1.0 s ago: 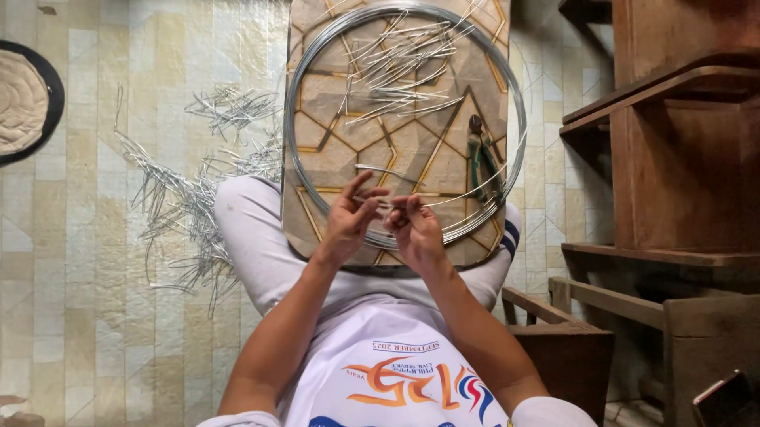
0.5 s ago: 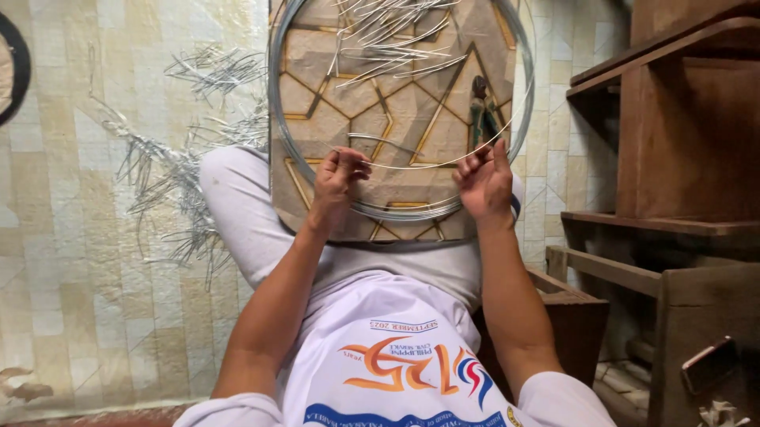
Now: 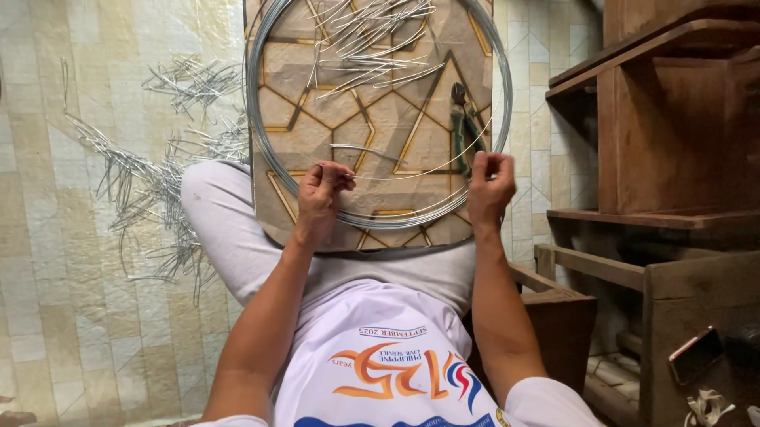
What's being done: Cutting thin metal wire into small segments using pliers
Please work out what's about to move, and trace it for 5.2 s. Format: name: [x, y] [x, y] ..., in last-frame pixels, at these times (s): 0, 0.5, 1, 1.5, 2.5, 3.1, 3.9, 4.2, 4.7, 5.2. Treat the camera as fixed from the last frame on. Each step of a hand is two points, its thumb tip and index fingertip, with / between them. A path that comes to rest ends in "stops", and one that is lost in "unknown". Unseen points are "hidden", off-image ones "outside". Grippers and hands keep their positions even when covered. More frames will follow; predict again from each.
coil of silver wire: [380, 102] [381, 99] [381, 96] [386, 100] [389, 100] [389, 92] [387, 91] [386, 90] [385, 91] [383, 85]
green-handled cutting pliers: [463, 123] [427, 123] [422, 103] stops
left hand: [328, 164]/[343, 170] [324, 163]/[339, 170] [326, 161]/[341, 168] [289, 132]/[304, 144] [351, 177]/[357, 185] [370, 170]/[367, 167] [345, 161]/[354, 164] [318, 152]/[332, 153] [324, 151]/[337, 154] [330, 149]/[342, 153]
right hand: [481, 152]/[485, 159] [445, 157]/[448, 127] [502, 125]/[500, 133] [493, 173]/[497, 180] [467, 173]/[451, 183] [425, 164]/[427, 165] [423, 162]/[425, 168] [418, 161]/[419, 170] [395, 153]/[404, 155] [379, 147]/[386, 143]

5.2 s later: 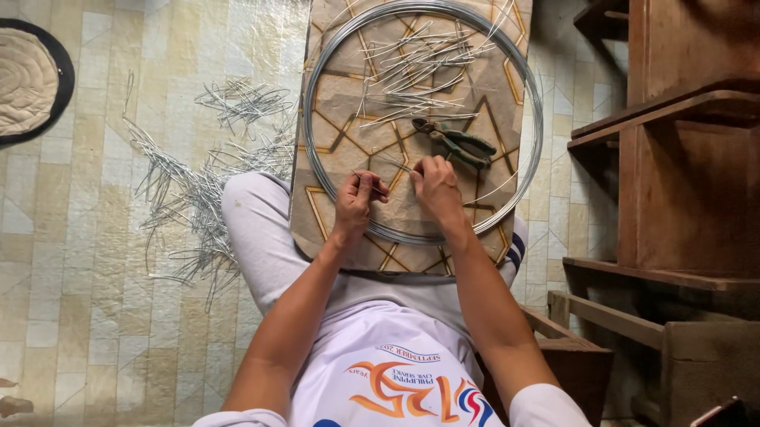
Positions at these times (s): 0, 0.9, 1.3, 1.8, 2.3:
short curved wire segment: [398, 165] [392, 183] [390, 189] stops
left hand: [367, 174]/[377, 178] [371, 177]/[379, 175] [375, 178]/[383, 178] [379, 181]/[385, 181] [381, 187]/[387, 186]
right hand: [411, 177]/[418, 174] [409, 186]/[402, 184] [404, 196]/[396, 193] [407, 198]/[396, 196] [422, 210]/[398, 197]

